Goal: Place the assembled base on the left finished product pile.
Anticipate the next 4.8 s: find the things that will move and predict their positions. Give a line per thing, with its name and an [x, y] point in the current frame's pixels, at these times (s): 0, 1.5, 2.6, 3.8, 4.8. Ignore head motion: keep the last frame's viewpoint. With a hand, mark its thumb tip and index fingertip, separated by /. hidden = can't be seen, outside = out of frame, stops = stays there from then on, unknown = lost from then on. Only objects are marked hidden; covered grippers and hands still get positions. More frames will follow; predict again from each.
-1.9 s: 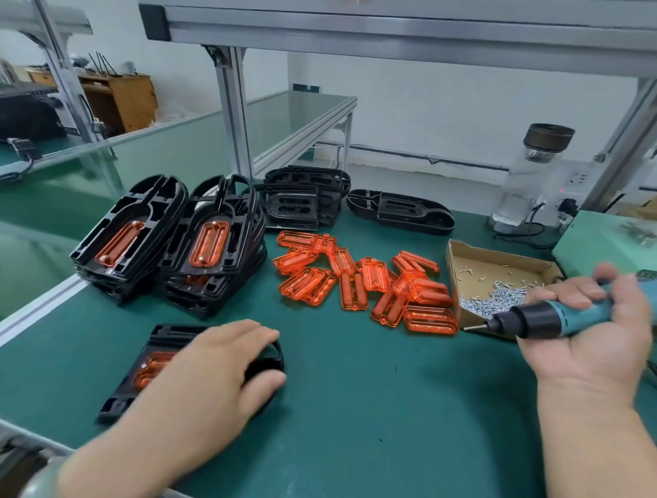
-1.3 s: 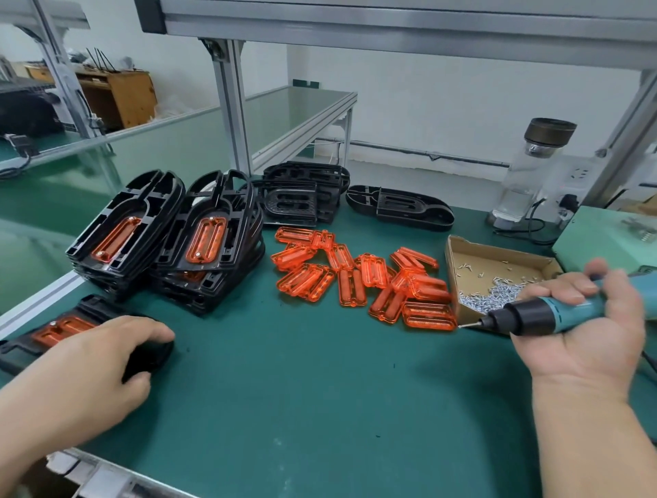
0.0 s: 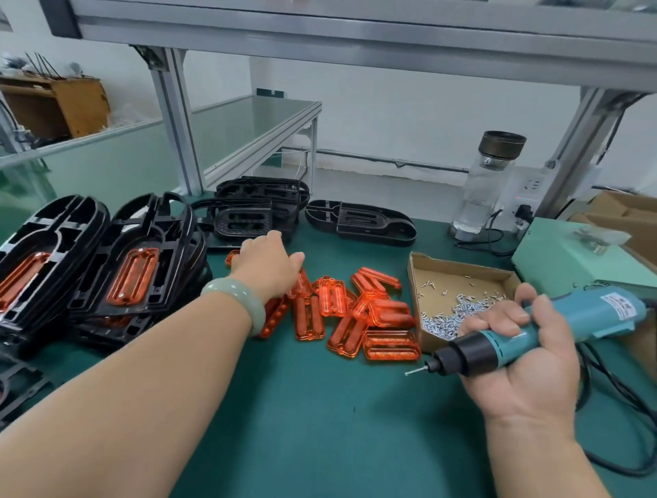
black plastic base: [236, 222] [282, 211] [320, 339] [311, 440] [384, 425]
left hand: [300, 251]/[276, 238] [298, 210]/[300, 218] [276, 316]/[298, 332] outside/[376, 417] [332, 310]/[316, 290]

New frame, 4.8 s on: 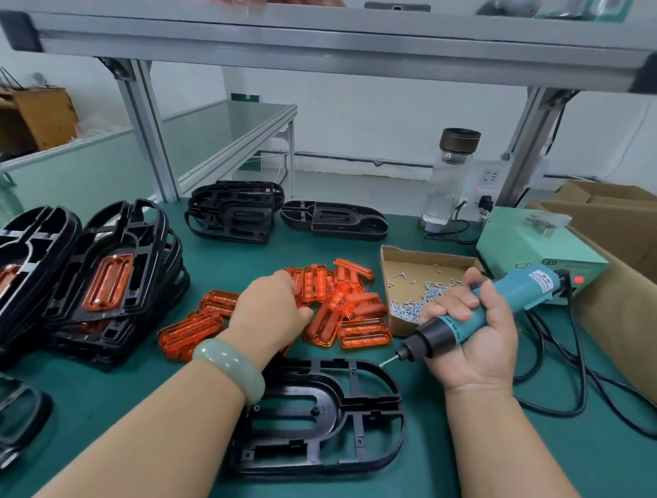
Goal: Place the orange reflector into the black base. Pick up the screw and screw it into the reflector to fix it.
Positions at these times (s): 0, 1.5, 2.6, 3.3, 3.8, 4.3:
teal electric screwdriver: [483, 310] [483, 312] [511, 291] [514, 306] [513, 307] [525, 315]
orange reflector: hidden [279, 377] [327, 400] [343, 398] stops
left hand: [307, 303]/[292, 286] [282, 410]/[279, 341] [324, 381]/[342, 377] [425, 284]/[460, 274] [443, 270]/[453, 275] [457, 250]/[467, 253]
right hand: [479, 281]/[474, 272] [487, 279]/[479, 270] [519, 257]/[507, 244] [528, 282]/[506, 266] [527, 279]/[509, 263] [516, 283]/[512, 272]

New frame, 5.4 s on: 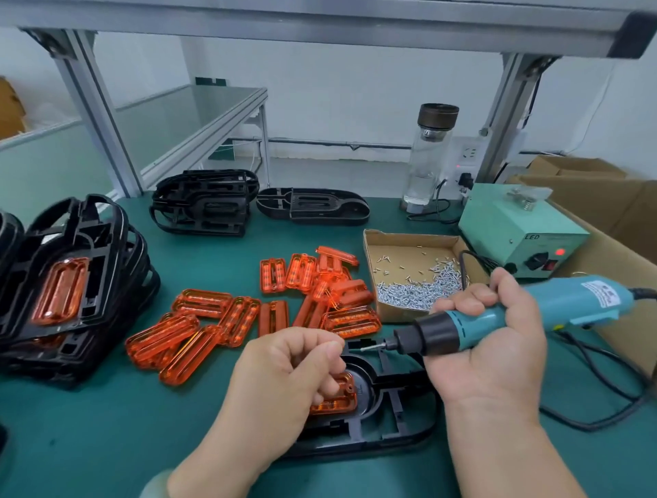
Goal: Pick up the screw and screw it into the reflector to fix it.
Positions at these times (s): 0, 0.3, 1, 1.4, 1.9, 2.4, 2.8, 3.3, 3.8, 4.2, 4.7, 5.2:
teal electric screwdriver: [508, 318] [502, 320] [513, 315] [517, 294] [489, 280] [419, 239] [425, 242] [430, 248] [467, 264] [533, 274] [524, 282] [515, 282]
small silver screw: [345, 346] [358, 353] [364, 351] [367, 372] [356, 384] [350, 387] stops
left hand: [336, 340]/[351, 342] [349, 355]/[364, 342] [365, 357]/[370, 343] [337, 375]/[344, 372] [337, 378]/[344, 373] [340, 375]/[348, 370] [342, 374]/[350, 367] [342, 371]/[350, 358] [341, 373]/[346, 361] [339, 359]/[327, 372] [392, 276]/[393, 273] [404, 265]/[400, 274]
right hand: [497, 268]/[499, 282] [488, 274]/[492, 280] [484, 275]/[492, 270] [472, 268]/[484, 262] [429, 272]/[438, 256] [341, 282]/[345, 252] [353, 282]/[352, 246] [355, 288]/[356, 262] [376, 300]/[382, 267] [487, 253]/[498, 246] [483, 258]/[493, 253] [473, 259]/[482, 253]

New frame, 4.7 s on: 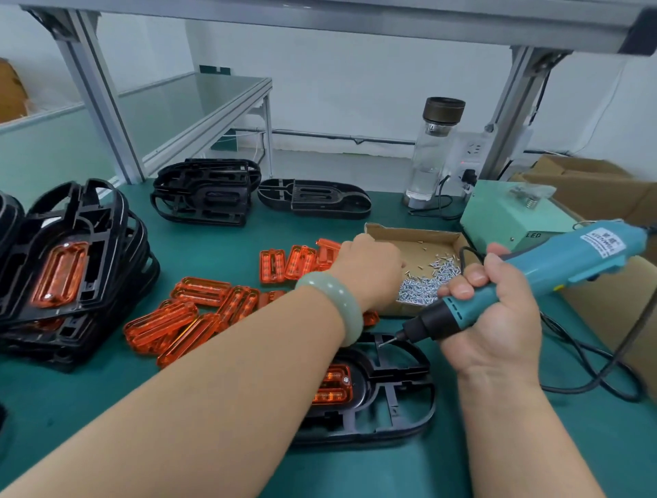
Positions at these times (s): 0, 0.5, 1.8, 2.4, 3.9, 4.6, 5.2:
teal electric screwdriver: [524, 279] [514, 279] [492, 295] [476, 303] [491, 296] [473, 278] [458, 270]
black plastic base: [347, 388] [347, 388] [347, 388] [347, 388] [345, 391] [380, 398] [379, 399]
orange reflector: [328, 384] [328, 384] [328, 384] [328, 384] [312, 388] [350, 397] [349, 399]
small silver screw: hidden hidden [290, 315] [333, 342] [344, 338] [339, 377] [327, 389]
left hand: [392, 270]/[393, 267] [404, 259]/[399, 269] [283, 320]/[292, 311] [324, 328]/[339, 336] [292, 381]/[294, 349] [343, 414]/[334, 366] [343, 418]/[331, 375]
right hand: [483, 254]/[493, 249] [474, 254]/[482, 249] [460, 260]/[472, 260] [455, 262]/[464, 272] [467, 255]/[474, 265] [424, 259]/[435, 254] [396, 270]/[406, 254]

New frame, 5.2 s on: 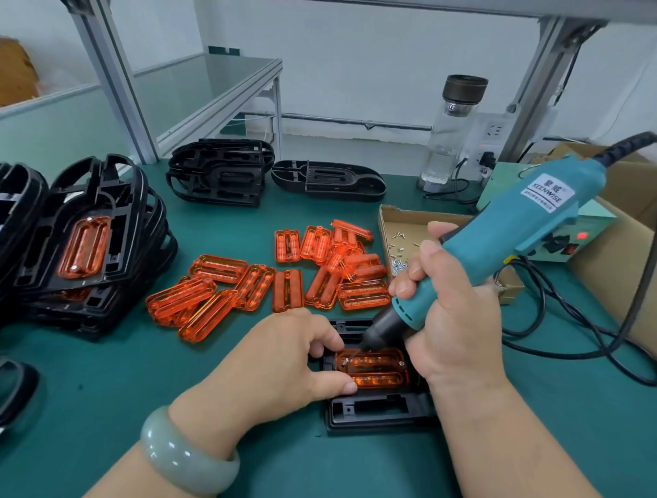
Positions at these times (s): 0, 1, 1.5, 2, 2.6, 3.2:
teal electric screwdriver: [483, 246] [420, 207] [410, 212] [470, 236] [476, 239] [524, 239]
left hand: [360, 391]/[348, 350] [363, 391]/[368, 357] [365, 384]/[375, 352] [362, 383]/[356, 346] [361, 381]/[358, 339] [360, 379]/[357, 336]
right hand: [417, 246]/[428, 231] [339, 257]/[341, 229] [332, 267]/[334, 238] [375, 269]/[383, 235] [380, 273]/[388, 232] [418, 260]/[436, 214]

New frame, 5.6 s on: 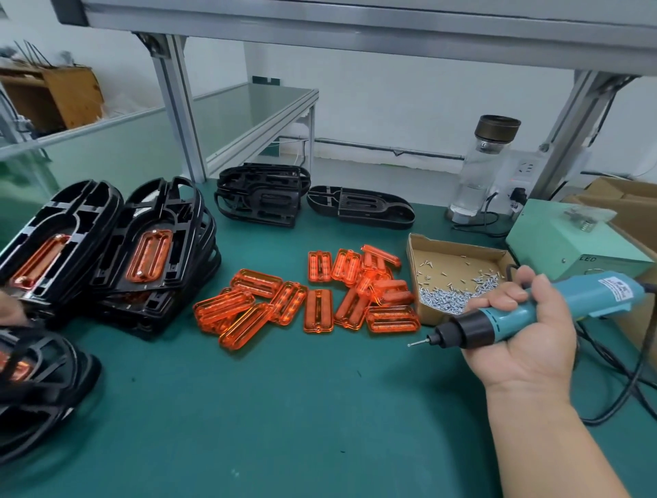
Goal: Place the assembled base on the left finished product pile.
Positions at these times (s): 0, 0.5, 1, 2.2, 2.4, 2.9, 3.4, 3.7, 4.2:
teal electric screwdriver: [539, 311] [535, 311] [532, 311] [517, 301] [520, 306] [519, 311] [518, 312] [524, 312] [563, 307]
black plastic base: [258, 206] [258, 206] [258, 206] [256, 206] [266, 220] [281, 230] [314, 215] [345, 236] [369, 341]
right hand: [534, 274]/[526, 272] [531, 274]/[524, 273] [530, 275]/[523, 273] [544, 274]/[516, 264] [527, 266]/[512, 264] [517, 276]/[508, 273] [516, 276]/[509, 273] [527, 276]/[516, 273] [582, 274]/[561, 265]

